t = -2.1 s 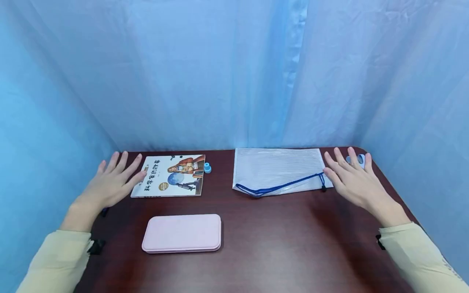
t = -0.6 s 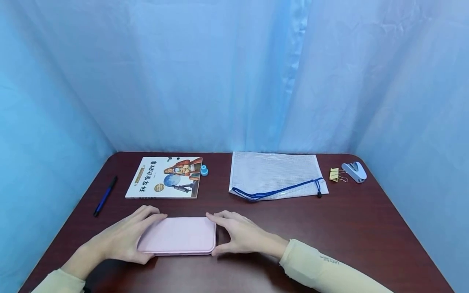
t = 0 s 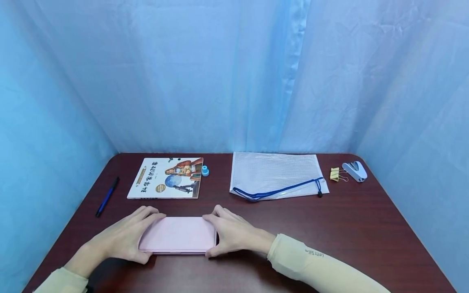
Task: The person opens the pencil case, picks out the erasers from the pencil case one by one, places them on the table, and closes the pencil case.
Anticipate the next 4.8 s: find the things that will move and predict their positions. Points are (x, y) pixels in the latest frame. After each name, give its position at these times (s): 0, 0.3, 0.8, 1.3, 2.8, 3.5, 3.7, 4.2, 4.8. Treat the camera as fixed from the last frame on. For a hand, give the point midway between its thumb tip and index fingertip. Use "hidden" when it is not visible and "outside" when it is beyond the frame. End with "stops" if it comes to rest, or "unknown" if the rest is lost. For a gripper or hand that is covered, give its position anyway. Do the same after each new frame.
pink pencil case: (178, 235) (178, 235) (177, 235) (177, 235) (178, 233) (181, 224) stops
left hand: (165, 233) (165, 233) (165, 233) (165, 234) (156, 220) (154, 214) stops
right hand: (209, 234) (209, 234) (210, 236) (209, 237) (211, 212) (219, 202) (220, 203) (223, 195) (210, 221)

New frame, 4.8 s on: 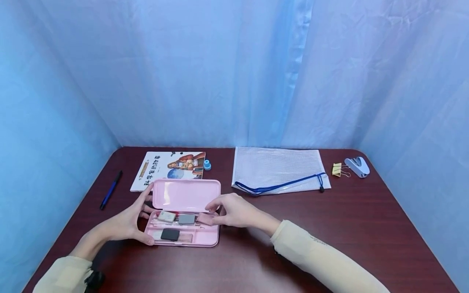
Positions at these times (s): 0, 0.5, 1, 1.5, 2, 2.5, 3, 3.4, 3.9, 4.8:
pink eraser: (205, 219) (205, 219) (205, 219) (204, 220) (204, 221) (204, 222) (204, 222) (204, 224) (231, 211) (256, 210)
right hand: (212, 215) (207, 220) (206, 221) (205, 220) (205, 221) (204, 222) (209, 223) (208, 221) (234, 209) (261, 207)

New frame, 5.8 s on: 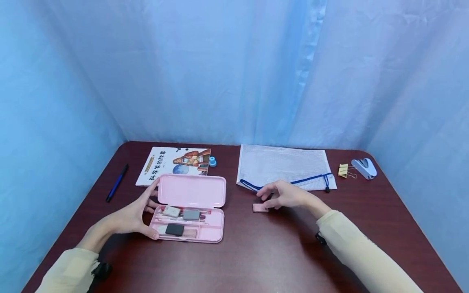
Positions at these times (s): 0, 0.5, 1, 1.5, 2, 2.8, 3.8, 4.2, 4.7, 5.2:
right hand: (264, 201) (237, 203) (209, 210) (200, 217) stops

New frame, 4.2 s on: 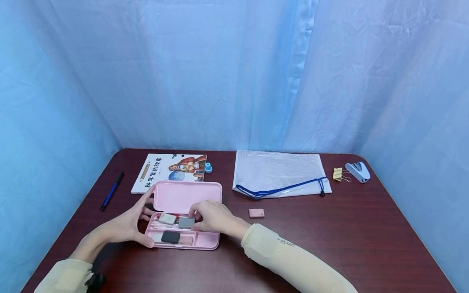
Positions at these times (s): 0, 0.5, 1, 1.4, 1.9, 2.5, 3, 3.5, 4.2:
gray eraser: (186, 222) (186, 223) (189, 223) (198, 211) (241, 194) (283, 209) (283, 216) stops
right hand: (196, 222) (195, 223) (197, 220) (207, 210) (251, 193) (289, 206) (290, 211) (291, 210) (293, 208)

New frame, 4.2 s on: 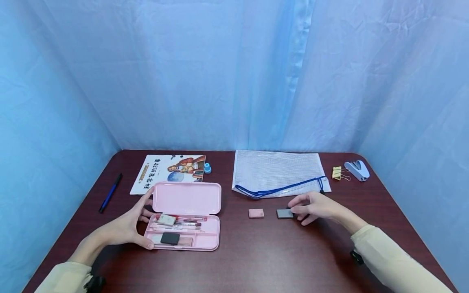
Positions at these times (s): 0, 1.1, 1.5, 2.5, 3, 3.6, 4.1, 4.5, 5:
right hand: (293, 207) (233, 190) (210, 198) (176, 220) (175, 223) (174, 220) (178, 220) stops

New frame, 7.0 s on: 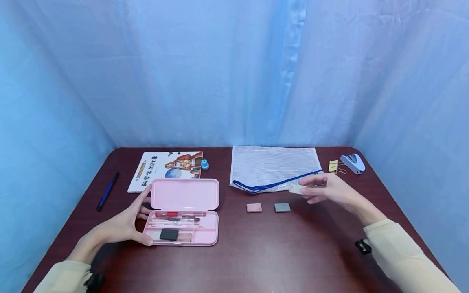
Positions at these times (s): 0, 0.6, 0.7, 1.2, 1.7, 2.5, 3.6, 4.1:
white eraser: (297, 189) (309, 203) stops
right hand: (303, 188) (314, 198) (314, 199) (316, 197) (313, 195) (265, 190) (184, 228) (182, 230)

